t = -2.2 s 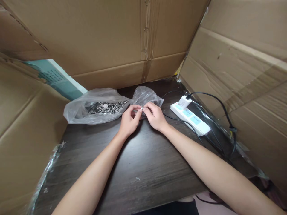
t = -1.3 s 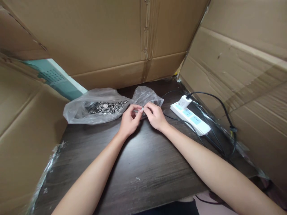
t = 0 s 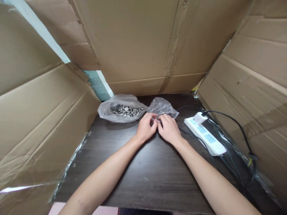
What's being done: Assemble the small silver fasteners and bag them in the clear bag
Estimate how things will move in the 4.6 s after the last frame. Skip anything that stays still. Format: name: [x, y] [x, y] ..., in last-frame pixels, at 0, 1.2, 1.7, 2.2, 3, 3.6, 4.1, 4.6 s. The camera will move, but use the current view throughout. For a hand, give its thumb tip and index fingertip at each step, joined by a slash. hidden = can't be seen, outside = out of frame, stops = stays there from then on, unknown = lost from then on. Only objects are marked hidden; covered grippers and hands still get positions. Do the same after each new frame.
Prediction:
right hand: [158, 121]/[158, 122] [122, 106]/[120, 104] [130, 101]/[125, 98] [117, 113]/[124, 103] [126, 108]/[126, 108] [131, 106]/[129, 105] [128, 102]/[126, 103] [143, 106]/[142, 104]

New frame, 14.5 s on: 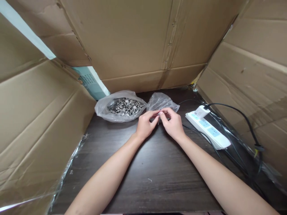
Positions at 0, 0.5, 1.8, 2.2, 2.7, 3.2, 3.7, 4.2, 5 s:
left hand: [159, 117]/[161, 112] [159, 117]/[162, 112] [158, 117]/[160, 112] [156, 113]/[156, 110] [157, 114]/[156, 111] [157, 113]/[156, 110] [157, 113]/[154, 110] [158, 114]/[156, 111] [150, 116]/[156, 110]
right hand: [161, 112]/[159, 114] [161, 112]/[162, 119] [163, 114]/[158, 111] [161, 114]/[158, 115] [159, 115]/[156, 109] [159, 114]/[157, 113] [159, 115]/[158, 112] [160, 114]/[159, 106] [162, 117]/[158, 115]

